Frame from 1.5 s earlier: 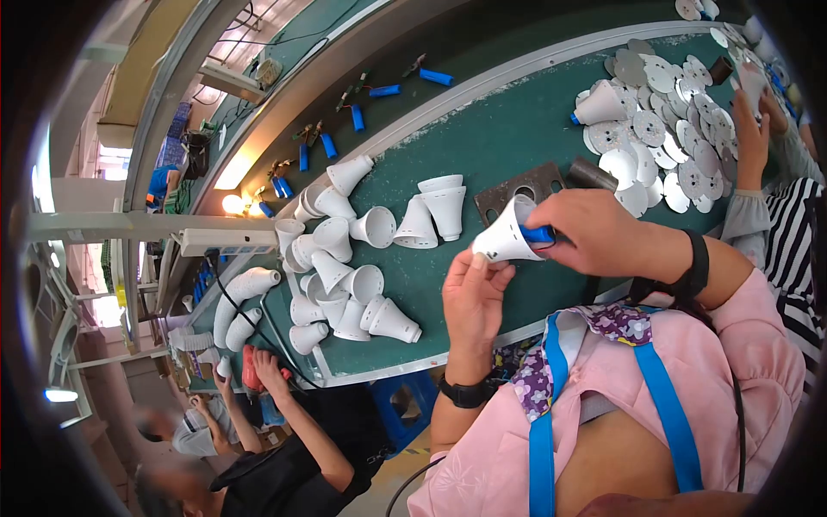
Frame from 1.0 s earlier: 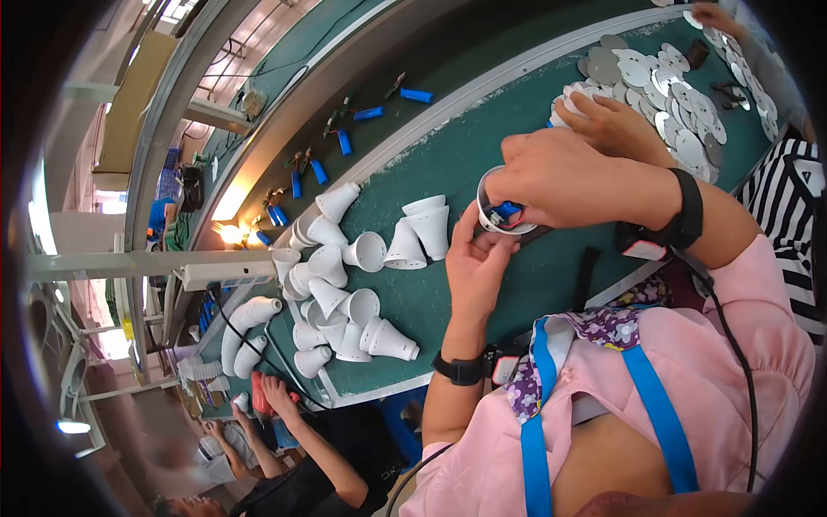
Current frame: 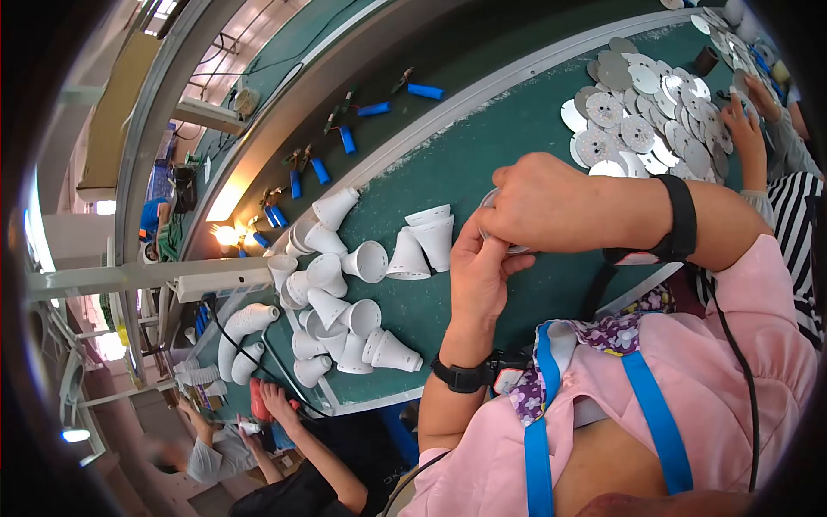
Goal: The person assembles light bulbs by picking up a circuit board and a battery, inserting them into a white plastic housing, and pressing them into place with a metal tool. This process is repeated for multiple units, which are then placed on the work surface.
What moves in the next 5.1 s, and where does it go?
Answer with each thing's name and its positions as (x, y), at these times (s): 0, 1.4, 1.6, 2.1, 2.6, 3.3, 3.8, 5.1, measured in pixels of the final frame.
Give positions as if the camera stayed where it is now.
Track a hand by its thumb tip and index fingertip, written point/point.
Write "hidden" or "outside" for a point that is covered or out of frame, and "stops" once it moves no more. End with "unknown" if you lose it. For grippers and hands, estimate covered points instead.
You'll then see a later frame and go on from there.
white plastic bulb housing: (498, 217) (508, 233) (506, 220) (511, 220) (514, 220) (574, 117) (586, 121) (586, 121)
dark metal cylinder tool: hidden (518, 211) (521, 220) (525, 186) (571, 190) (582, 192) stops
white plastic bulb housing: (434, 243) (434, 243) (434, 243) (434, 243) (434, 243) hidden hidden (429, 266)
blue battery with circuit board: (425, 90) (425, 90) (425, 90) (425, 90) (425, 90) (454, 60) (461, 50) (501, 259)
left hand: (502, 226)/(503, 202) (479, 225)/(502, 200) (476, 223)/(501, 198) (479, 225)/(502, 201) (415, 146)/(428, 143) (458, 68)/(424, 67) (448, 66)/(443, 68) (439, 287)/(408, 278)
right hand: (519, 229)/(499, 220) (536, 231)/(488, 197) (539, 226)/(495, 201) (536, 210)/(492, 164) (561, 202)/(547, 154) (576, 92)/(570, 90) (561, 92)/(559, 67) (528, 242)/(523, 242)

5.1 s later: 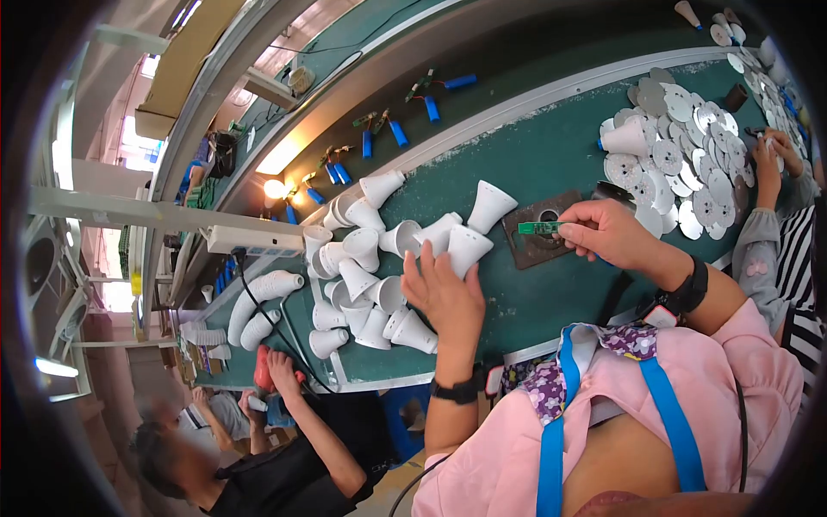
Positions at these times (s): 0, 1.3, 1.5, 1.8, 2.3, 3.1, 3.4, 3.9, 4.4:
white plastic bulb housing: (467, 248) (539, 286) (538, 285) (537, 285) (538, 286) (508, 265) (510, 254) (509, 246) (533, 215)
blue battery with circuit board: (545, 229) (574, 284) (578, 294) (577, 293) (579, 292) (543, 265) (539, 258) (527, 244) (546, 221)
left hand: (473, 269)/(447, 255) (533, 314)/(513, 280) (531, 313)/(512, 280) (529, 312)/(509, 280) (531, 312)/(513, 279) (476, 285)/(480, 271) (475, 279)/(485, 270) (479, 271)/(483, 252) (505, 241)/(511, 220)
right hand: (563, 231)/(558, 234) (556, 283)/(552, 296) (553, 280)/(553, 295) (551, 278)/(553, 296) (558, 280)/(550, 293) (552, 277)/(553, 263) (552, 254)/(557, 241) (556, 263)/(549, 254) (554, 227)/(550, 212)

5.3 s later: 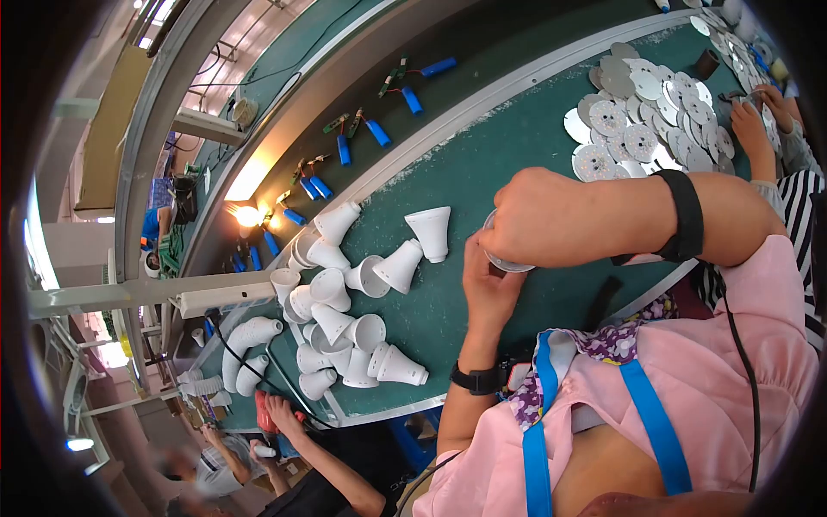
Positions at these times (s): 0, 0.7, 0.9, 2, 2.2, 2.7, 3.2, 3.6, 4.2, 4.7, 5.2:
dark metal cylinder tool: hidden (572, 210) (568, 211) (600, 190) (563, 219) (520, 249) (509, 244) (534, 202) (572, 208) (589, 212) (589, 212)
white plastic bulb housing: (504, 246) (510, 241) (510, 243) (509, 246) (508, 246) (504, 251) (503, 256) (505, 248) (505, 248) (559, 167) (658, 99)
left hand: (528, 258)/(504, 225) (508, 245)/(500, 214) (508, 247)/(498, 216) (506, 245)/(503, 220) (505, 246)/(497, 215) (501, 251)/(500, 218) (485, 256)/(499, 221) (480, 255)/(493, 222) (458, 253)/(466, 236) (464, 254)/(472, 237) (465, 104)/(451, 81)
right hand: (535, 244)/(522, 233) (580, 224)/(564, 187) (584, 225)/(560, 194) (596, 213)/(598, 170) (562, 243)/(541, 174) (541, 254)/(489, 219) (527, 262)/(480, 223) (538, 224)/(507, 171) (516, 269)/(486, 210) (558, 148)/(544, 140) (651, 96)/(672, 71)

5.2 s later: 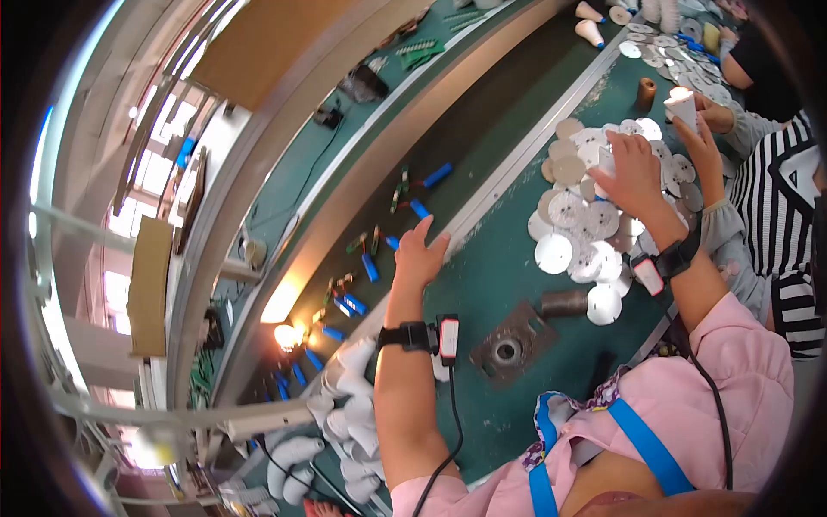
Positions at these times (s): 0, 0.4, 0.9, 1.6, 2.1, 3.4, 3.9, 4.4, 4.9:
white plastic bulb housing: (605, 171) (619, 160) (619, 160) hidden hidden hidden hidden hidden hidden
white plastic bulb housing: (436, 356) (436, 356) (436, 356) (436, 356) (503, 357) (536, 381) (529, 384) (511, 371) (504, 364)
blue battery with circuit board: (420, 211) (412, 223) (512, 351) (567, 355) (585, 344) (586, 380) (579, 381) (553, 354) (527, 327)
left hand: (445, 236)/(430, 215) (422, 222)/(417, 213) (512, 361)/(503, 349) (469, 361)/(444, 356) (501, 379)/(477, 364) (532, 404)/(513, 380) (527, 406)/(507, 381) (489, 396)/(483, 377) (476, 393)/(481, 379)
right hand: (598, 171)/(611, 135) (563, 183)/(565, 155) (505, 287)/(484, 288) (524, 349)/(514, 351) (531, 347)/(526, 344) (543, 382)/(538, 388) (544, 383)/(537, 390) (531, 388)/(513, 381) (539, 344)/(532, 337)

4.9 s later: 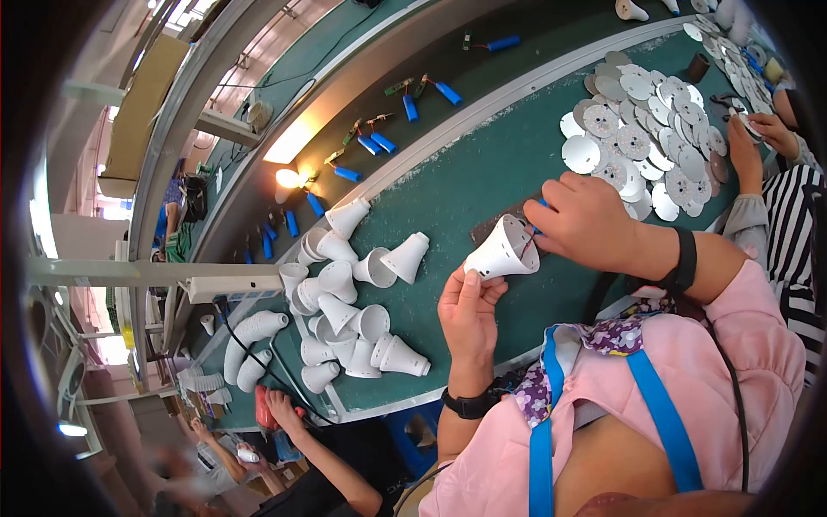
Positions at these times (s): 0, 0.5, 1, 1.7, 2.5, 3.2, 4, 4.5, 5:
dark metal cylinder tool: hidden hidden hidden hidden (576, 187) (515, 212) (571, 202) (577, 204) (583, 207)
white plastic bulb housing: (504, 249) (512, 240) (519, 217) (501, 226) (515, 223) (513, 229) (517, 223) (533, 188) (624, 128)
blue battery with circuit board: (539, 213) (525, 238) (516, 225) (516, 227) (517, 228) (512, 236) (517, 228) (536, 192) hidden
left hand: (467, 274)/(476, 261) (481, 265)/(488, 255) (525, 237)/(511, 214) (504, 232)/(511, 216) (509, 230)/(506, 206) (492, 233)/(507, 206) (451, 228)/(463, 215) (462, 230)/(467, 220) (458, 203)/(463, 196)
right hand: (550, 232)/(547, 218) (530, 252)/(525, 232) (539, 220)/(528, 208) (531, 232)/(525, 225) (579, 211)/(559, 160) (533, 224)/(488, 193) (580, 220)/(568, 179) (527, 206)/(515, 147) (609, 109)/(614, 76)

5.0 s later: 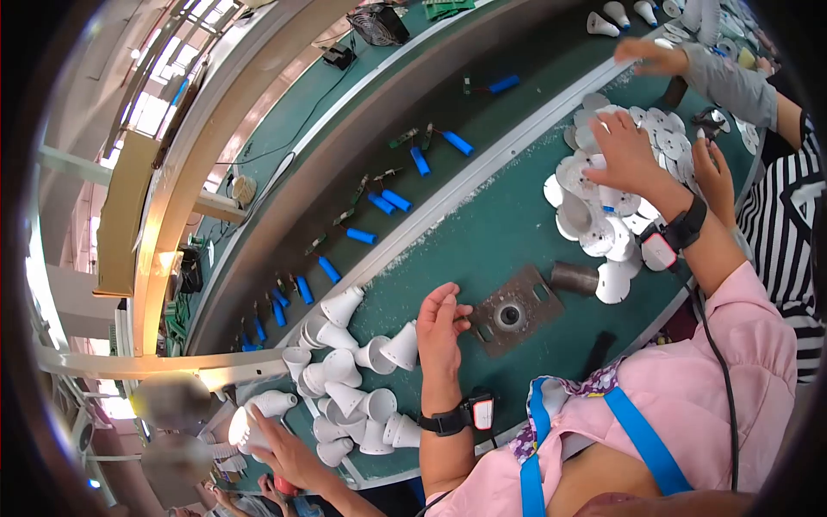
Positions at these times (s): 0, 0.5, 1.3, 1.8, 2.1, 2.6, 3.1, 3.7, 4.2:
white plastic bulb housing: (402, 346) (402, 346) (402, 346) (402, 346) (402, 346) (402, 346) (420, 370) (486, 402) (513, 369)
blue battery with circuit board: (503, 84) (519, 83) (518, 139) (514, 188) (537, 239) (585, 380) (566, 396) (504, 413) (579, 381)
blue battery with circuit board: (457, 142) (457, 142) (461, 152) (486, 189) (504, 261) (499, 266) stops
blue battery with circuit board: (420, 159) (420, 159) (409, 143) (423, 193) (443, 283) (438, 294) stops
left hand: (448, 296)/(452, 285) (437, 261)/(435, 254) (420, 152)/(394, 154) (423, 206)/(407, 204) (445, 299)/(426, 293) (467, 373)/(480, 362) (438, 384)/(405, 375) (500, 402)/(454, 386) (504, 389)/(493, 372)
right hand: (591, 168)/(594, 131) (489, 94)/(487, 87) (448, 130)/(460, 121) (461, 174)/(472, 170) (483, 239)/(491, 219) (518, 381)/(521, 371) (511, 373)/(507, 372) (520, 403)/(514, 391) (531, 370)/(530, 372)

